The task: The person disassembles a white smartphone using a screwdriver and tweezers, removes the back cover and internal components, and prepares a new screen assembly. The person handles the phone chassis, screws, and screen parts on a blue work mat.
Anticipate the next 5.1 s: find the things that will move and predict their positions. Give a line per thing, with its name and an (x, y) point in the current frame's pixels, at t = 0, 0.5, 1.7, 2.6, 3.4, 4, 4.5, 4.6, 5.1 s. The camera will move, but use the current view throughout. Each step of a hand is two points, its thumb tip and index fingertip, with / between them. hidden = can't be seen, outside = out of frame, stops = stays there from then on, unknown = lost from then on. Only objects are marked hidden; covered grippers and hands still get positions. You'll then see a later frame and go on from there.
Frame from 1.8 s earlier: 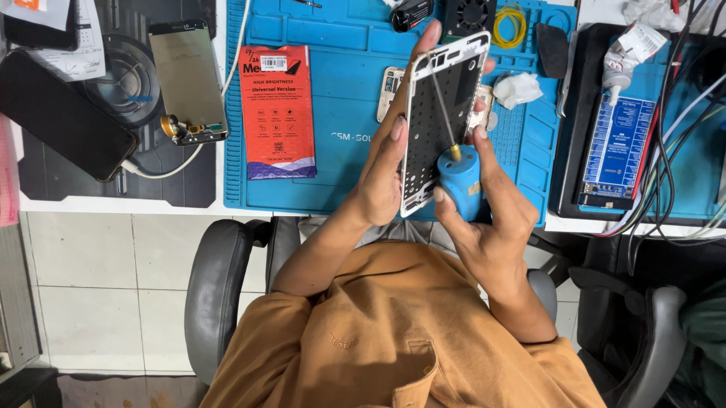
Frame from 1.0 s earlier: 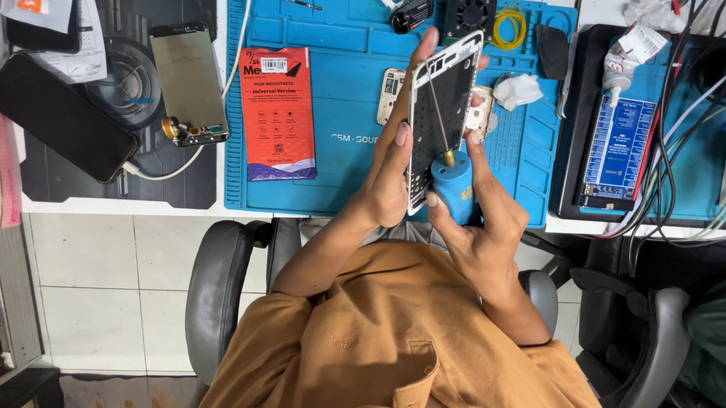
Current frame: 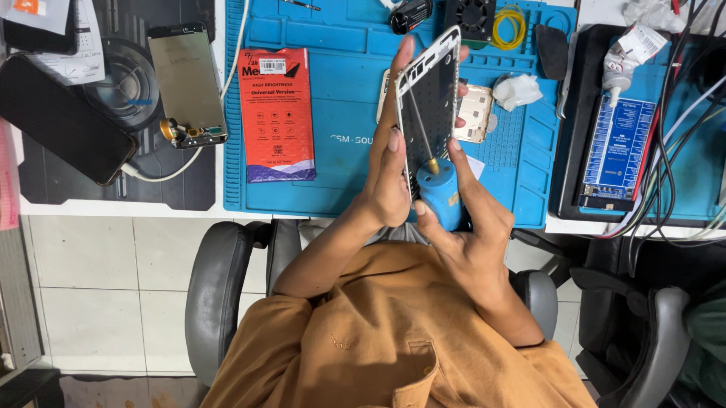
blue electric rotary tool: (439, 194) (438, 196) (435, 200) (435, 201) (434, 199) (433, 200) stops
right hand: (419, 203)/(457, 142) (416, 208)/(454, 144) (416, 212)/(448, 151) (416, 213)/(447, 151) (414, 210)/(450, 149) (414, 210)/(449, 149) (411, 216)/(441, 155) stops

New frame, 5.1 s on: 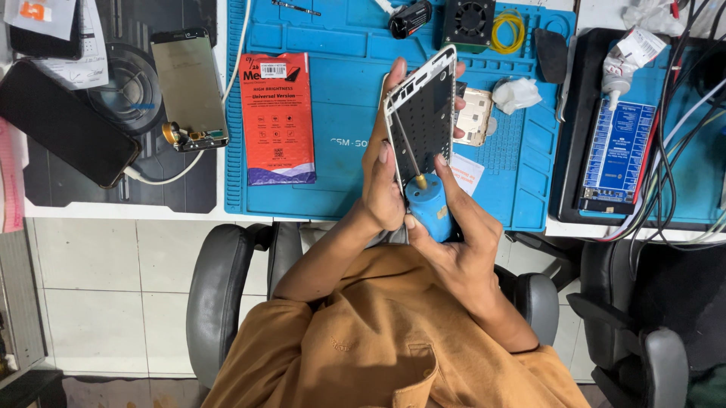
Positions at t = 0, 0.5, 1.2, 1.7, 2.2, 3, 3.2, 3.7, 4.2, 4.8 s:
white phone chassis with perforated black plate: (421, 125) (420, 125) (420, 125) (370, 115) (357, 132) (351, 146) (359, 145) (373, 143) (387, 158) (452, 188)
blue electric rotary tool: (429, 206) (433, 203) (427, 206) (528, 151) (536, 137) (527, 161) stops
left hand: (385, 144)/(397, 66) (383, 142)/(395, 65) (385, 143)/(397, 66) (311, 102)/(343, 36) (317, 113)/(376, 78) (297, 121)/(369, 89) (311, 118)/(382, 91) (310, 119)/(393, 87) (324, 121)/(424, 115) (396, 160)/(490, 135)
right hand: (410, 218)/(443, 159) (412, 215)/(446, 153) (409, 217)/(441, 154) (495, 166)/(538, 123) (519, 138)/(562, 121) unknown

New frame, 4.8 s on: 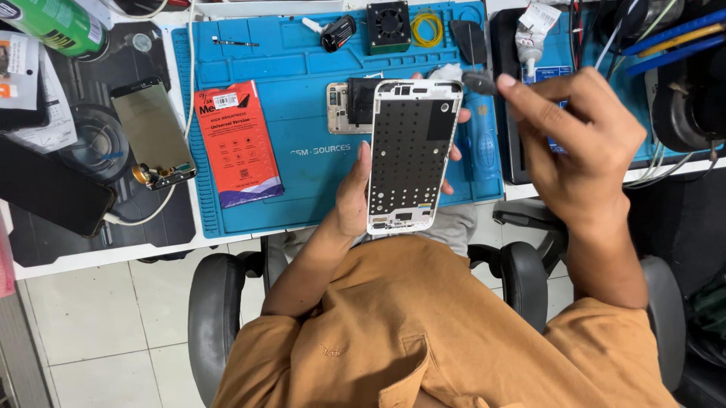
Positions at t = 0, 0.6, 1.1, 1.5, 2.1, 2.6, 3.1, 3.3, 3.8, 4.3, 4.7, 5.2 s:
white phone chassis with perforated black plate: (412, 156) (398, 122) (387, 125) (342, 99) (302, 105) (293, 107) (317, 98) (358, 101) (400, 116) (402, 121) (396, 135) (398, 149)
red and black cleaning brush: (533, 100) (499, 154) (485, 164) (467, 159) (430, 188) (421, 191) (428, 209) (436, 167) (419, 122) (399, 143) (407, 116) (423, 113)
left hand: (360, 142)/(432, 109) (351, 110)/(420, 99) (338, 114)/(402, 77) (287, 94)/(361, 67) (251, 136)/(305, 64) (248, 150)/(290, 70) (261, 108)/(332, 62) (280, 89)/(370, 63) (348, 112)/(389, 108) (358, 115)/(393, 117) (357, 133)/(419, 133) (363, 169)/(416, 141)
right hand: (523, 100)/(507, 80) (485, 161)/(464, 141) (479, 161)/(447, 144) (461, 167)/(434, 156) (428, 173)/(415, 161) (415, 181)/(398, 164) (415, 208)/(394, 194) (430, 172)/(395, 165) (401, 131)/(357, 136) (391, 167)/(388, 146) (387, 136)/(380, 122) (393, 131)/(384, 122)

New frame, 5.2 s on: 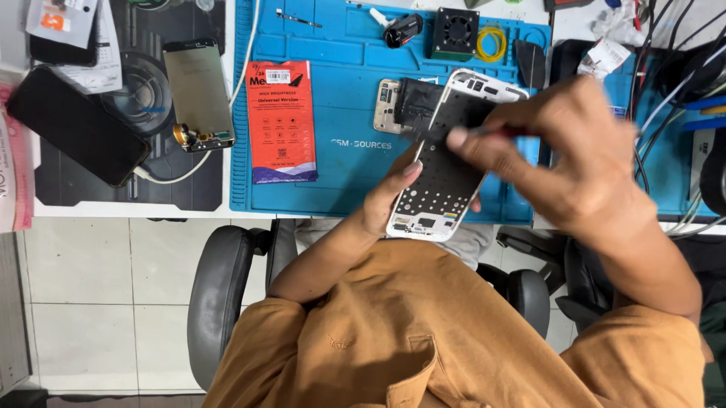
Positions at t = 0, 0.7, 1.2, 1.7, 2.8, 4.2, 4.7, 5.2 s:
white phone chassis with perforated black plate: (454, 156) (458, 165) (458, 164) (465, 173) (468, 169) (463, 187) (447, 150) (450, 153)
red and black cleaning brush: (508, 130) (541, 110) (538, 106) (536, 115) (559, 110) (528, 120) (533, 172) (517, 135)
left hand: (416, 170)/(471, 151) (413, 198)/(463, 146) (410, 190)/(460, 141) (418, 197)/(467, 155) (413, 204)/(461, 142) (418, 223)/(469, 182) (375, 161)/(451, 148) (304, 123)/(299, 121)
right hand: (468, 141)/(464, 130) (515, 114)/(502, 108) (508, 108)/(500, 110) (500, 118)/(496, 113) (524, 121)/(521, 119) (495, 125)/(487, 119) (461, 171)/(472, 148) (477, 146)/(479, 141)

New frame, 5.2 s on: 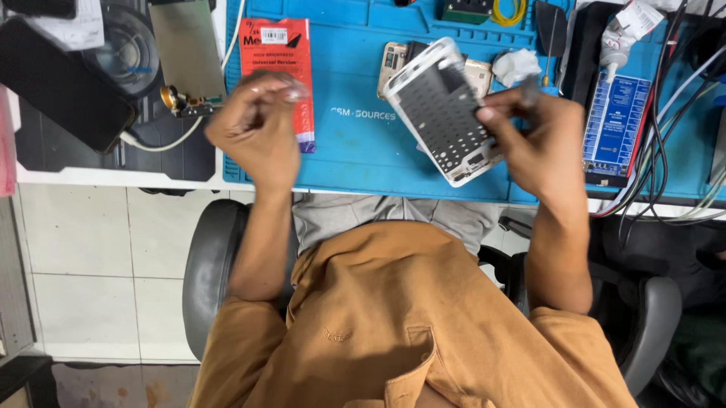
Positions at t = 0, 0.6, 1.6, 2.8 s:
white phone chassis with perforated black plate: (446, 111) (385, 165) (389, 159) (389, 159)
red and black cleaning brush: (524, 100) (437, 130) (467, 115) (474, 132)
phone screen assembly with orange flex cable: (188, 51) (188, 51) (188, 51) (500, 128)
left hand: (291, 84)/(285, 81) (258, 96)/(261, 86) (65, 77)/(103, 86) (492, 140)/(503, 69)
right hand: (481, 113)/(483, 107) (416, 136)/(420, 129) (430, 123)/(458, 117) (550, 160)/(566, 149)

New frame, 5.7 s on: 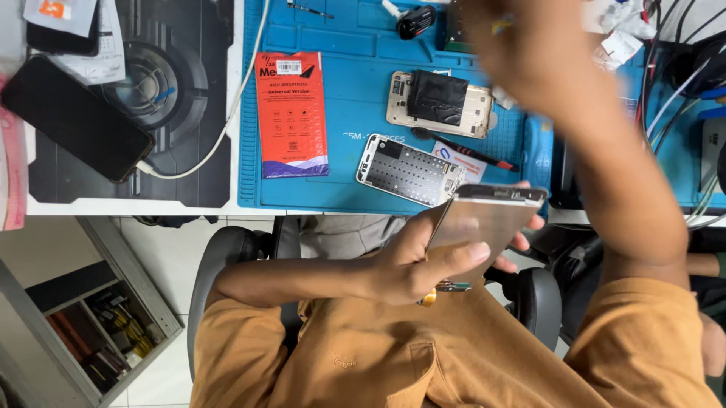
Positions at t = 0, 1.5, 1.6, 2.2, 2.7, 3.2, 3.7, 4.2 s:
phone screen assembly with orange flex cable: (479, 236) (433, 180) (437, 183) (431, 179) (429, 178) (430, 178) stops
metal tweezers: hidden (611, 193) (596, 175) (567, 170) (566, 162) (563, 133) (565, 140) (568, 147)
left hand: (479, 245)/(509, 195) (428, 175)/(456, 127) (431, 179)/(458, 132) (426, 189)/(457, 140) (427, 188)/(453, 140) (426, 189)/(455, 142) stops
right hand: (453, 16)/(448, 9) (626, 224)/(606, 194) (580, 200)/(566, 165) (523, 177)/(537, 154) (519, 166)/(532, 148) (521, 134)/(530, 127) (526, 142)/(535, 130) (530, 155)/(539, 135)

